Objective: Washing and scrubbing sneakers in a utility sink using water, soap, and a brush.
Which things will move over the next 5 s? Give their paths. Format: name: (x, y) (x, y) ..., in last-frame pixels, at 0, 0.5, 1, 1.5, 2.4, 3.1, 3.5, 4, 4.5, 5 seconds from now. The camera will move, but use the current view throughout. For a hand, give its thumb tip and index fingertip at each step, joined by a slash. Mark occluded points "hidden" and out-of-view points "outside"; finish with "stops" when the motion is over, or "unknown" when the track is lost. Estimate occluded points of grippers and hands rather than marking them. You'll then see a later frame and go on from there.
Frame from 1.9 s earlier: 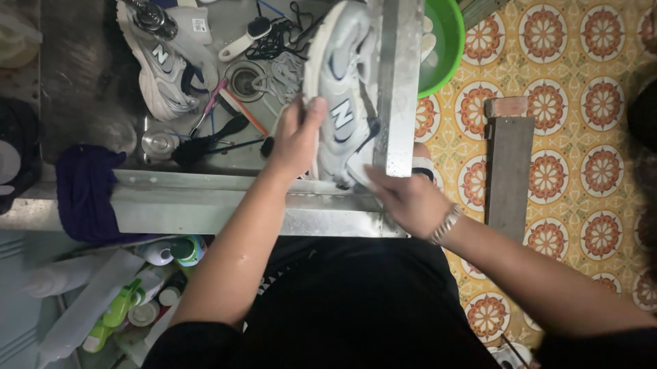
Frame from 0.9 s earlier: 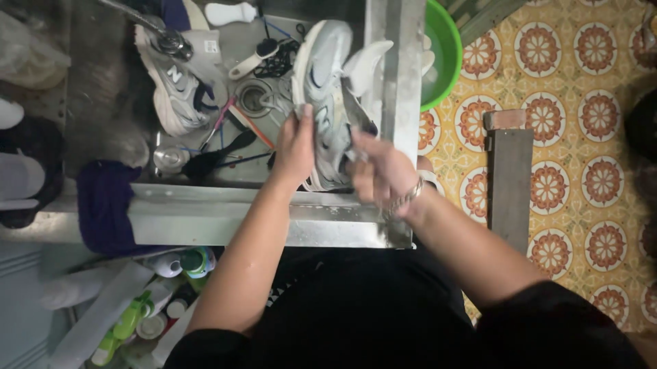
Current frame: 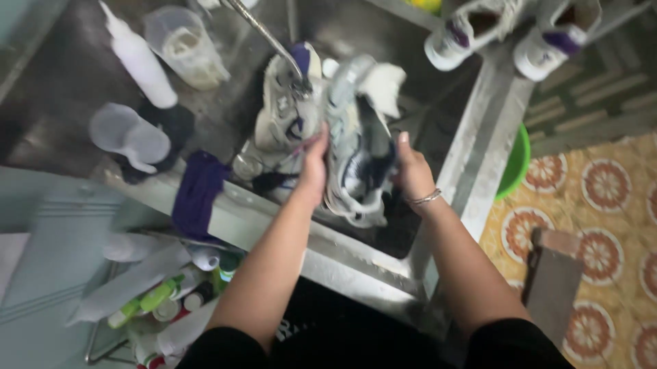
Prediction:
grey and navy New Balance sneaker: (356, 138) (360, 136) (358, 137) (355, 153) (359, 86) (346, 104) (333, 121) (352, 140) (368, 153) (367, 158)
white scrub brush: (366, 210) (375, 201) (384, 192) (384, 192) (384, 192) (372, 203) (371, 204) (397, 156) (378, 143) (373, 147)
flexible metal faucet hose with spray head: (301, 86) (301, 86) (336, 78) (337, 78) (313, 91) stops
left hand: (322, 124)/(345, 125) (327, 92)/(283, 85) (341, 78)/(340, 55) (347, 93)/(336, 55) (361, 83)/(284, 51) (350, 96)/(346, 96) (336, 110)/(337, 110) (361, 137)/(361, 127) (377, 155)/(380, 144) (379, 156)/(381, 150)
right hand: (404, 138)/(384, 160) (362, 128)/(362, 121) (359, 124)/(362, 116) (344, 139)/(354, 120) (368, 104)/(377, 77) (366, 210)/(370, 180) (394, 211)/(386, 194) (428, 191)/(426, 163) (384, 154)/(398, 120) (383, 166)/(388, 140)

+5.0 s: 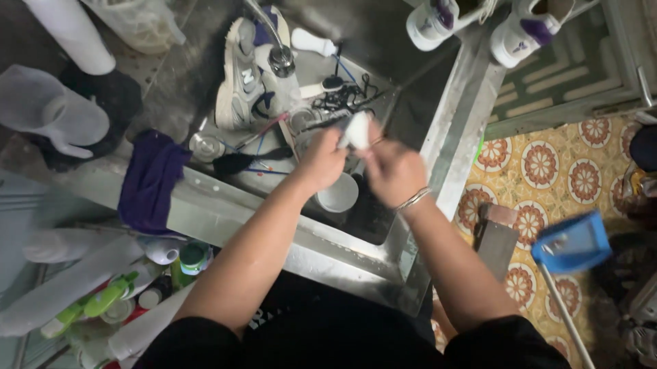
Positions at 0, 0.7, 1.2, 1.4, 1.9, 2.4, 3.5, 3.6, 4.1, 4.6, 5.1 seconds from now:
grey and navy New Balance sneaker: (341, 141) (347, 134) (343, 140) (337, 142) (339, 138) (342, 142) (340, 133) (332, 127) (328, 109) (333, 97) (343, 121)
white scrub brush: (359, 133) (373, 126) (369, 128) (354, 142) (356, 133) (370, 122) (375, 108) (379, 117) (341, 177) (341, 177) hidden
left hand: (355, 140)/(356, 133) (345, 143)/(355, 125) (344, 146)/(355, 129) (338, 145)/(356, 120) (344, 145)/(348, 128) (344, 142)/(353, 124) (337, 139)/(343, 121) (333, 130)/(345, 108) (328, 87)/(338, 85) (339, 66)/(358, 46) (298, 43)/(294, 34)
right hand: (362, 153)/(369, 123) (369, 144)/(377, 115) (368, 148)/(369, 127) (346, 169)/(347, 142) (356, 158)/(357, 159) (369, 141)/(370, 142) (376, 126)/(384, 132) (381, 138)/(381, 111) (334, 145)/(335, 130) (323, 118)/(326, 87) (339, 78)/(357, 62)

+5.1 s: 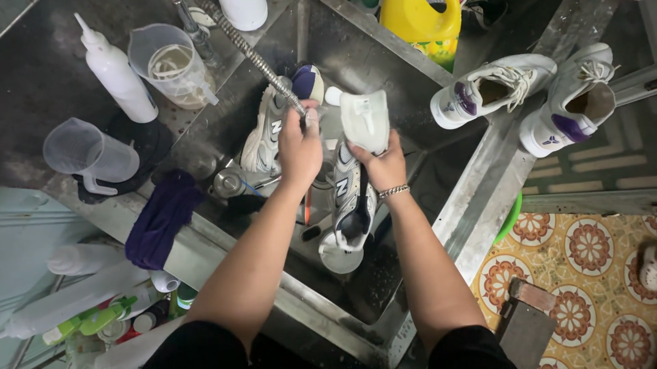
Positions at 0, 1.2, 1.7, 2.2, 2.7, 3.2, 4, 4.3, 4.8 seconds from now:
grey and navy New Balance sneaker: (352, 184) (342, 194) (343, 188) (348, 198) (343, 198) (330, 197) (325, 198) (324, 192) (322, 189)
flexible metal faucet hose with spray head: (306, 118) (334, 106) (333, 111) (307, 117) stops
left hand: (314, 114)/(313, 106) (344, 118)/(332, 97) (338, 119)/(331, 95) (327, 121)/(319, 97) (340, 130)/(341, 130) (327, 120)/(329, 117) (312, 128)/(313, 128) (319, 120)/(325, 117) (307, 138)/(307, 138)
right hand: (352, 146)/(373, 131) (328, 149)/(344, 136) (330, 145)/(351, 128) (333, 168)/(369, 145) (332, 175)/(354, 156) (331, 179)/(342, 165) (328, 172)/(332, 174) (331, 166)/(343, 160) (331, 161)/(339, 153)

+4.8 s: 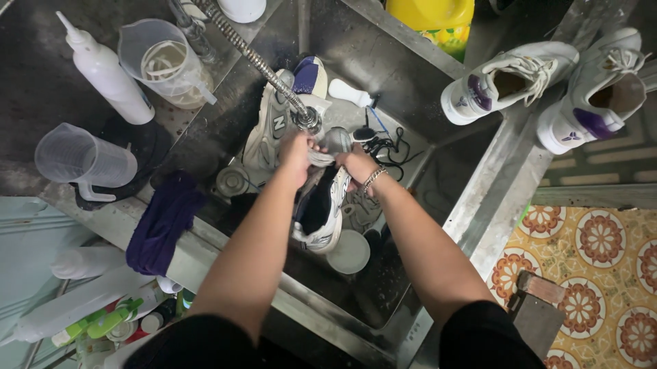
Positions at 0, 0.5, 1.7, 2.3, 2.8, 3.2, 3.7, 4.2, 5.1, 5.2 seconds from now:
grey and navy New Balance sneaker: (326, 188) (321, 181) (325, 164) (319, 167) (325, 179) (322, 170) (323, 172) (326, 158) (355, 163) (365, 167)
flexible metal faucet hose with spray head: (308, 120) (308, 120) (308, 120) (308, 120) (308, 120) (308, 120) (308, 120) (308, 120) (343, 132) (346, 132)
left hand: (311, 134)/(311, 134) (313, 198)/(329, 182) (308, 175)/(323, 159) (296, 142)/(285, 127) (330, 132)/(308, 130) (310, 126)/(305, 115) (325, 129)/(313, 123) (318, 121)/(305, 96) (352, 152)/(345, 116) (355, 151)/(348, 114)
right hand: (336, 160)/(344, 150) (329, 152)/(334, 147) (326, 152)/(321, 153) (316, 159)/(331, 144) (321, 161)/(327, 150) (320, 161)/(321, 149) (326, 165)/(328, 153) (325, 155)/(329, 143) (352, 170)/(358, 153) (362, 170)/(366, 160)

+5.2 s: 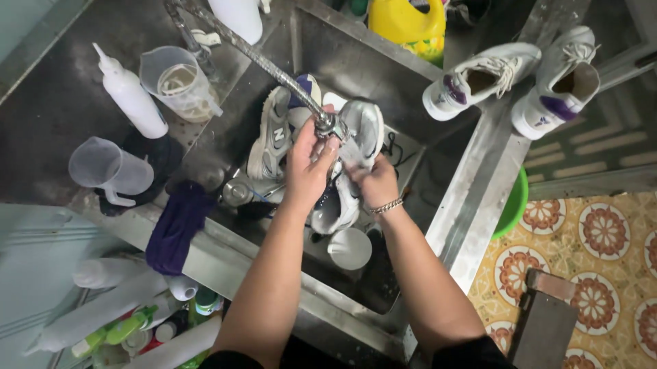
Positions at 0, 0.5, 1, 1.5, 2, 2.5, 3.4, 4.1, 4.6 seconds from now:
grey and navy New Balance sneaker: (352, 162) (369, 145) (382, 129) (390, 117) (397, 116) (376, 123) (371, 119) (353, 158) (352, 167)
flexible metal faucet hose with spray head: (327, 125) (330, 123) (327, 118) (325, 125) (303, 129) (303, 129) (303, 129) (334, 117) (334, 116)
left hand: (337, 141)/(328, 111) (338, 136)/(328, 103) (337, 132)/(323, 99) (319, 147)/(305, 108) (335, 139)/(314, 114) (349, 147)/(350, 157) (316, 158)/(305, 138) (342, 134)/(337, 122) (341, 133)/(334, 119)
right hand: (349, 165)/(353, 156) (367, 156)/(370, 146) (380, 134)/(385, 134) (386, 125)/(394, 125) (391, 123)/(401, 119) (379, 134)/(393, 125) (383, 145)/(417, 107) (353, 155)/(360, 141) (345, 165)/(354, 148)

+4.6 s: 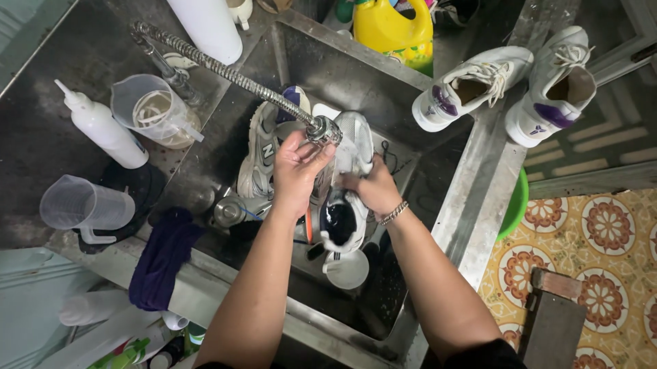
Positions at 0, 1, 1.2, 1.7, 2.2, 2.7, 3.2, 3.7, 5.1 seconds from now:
grey and navy New Balance sneaker: (347, 179) (351, 152) (351, 150) (350, 157) (341, 187) (338, 192) (340, 165) (359, 139) (530, 287)
flexible metal faucet hose with spray head: (323, 130) (315, 134) (316, 133) (326, 127) (324, 126) (320, 130) (318, 137) (311, 151) (378, 153)
left hand: (332, 148)/(324, 133) (324, 152)/(316, 132) (324, 152)/(316, 131) (332, 147)/(324, 128) (328, 145)/(322, 125) (329, 148)/(323, 130) (327, 154)/(323, 138) (319, 183)/(309, 141) (484, 258)/(475, 211)
right hand: (339, 178)/(348, 159) (351, 160)/(362, 141) (352, 157)/(363, 139) (350, 156)/(361, 140) (338, 185)/(348, 169) (335, 191)/(341, 174) (337, 166)/(344, 154) (354, 144)/(362, 137) (553, 357)/(524, 314)

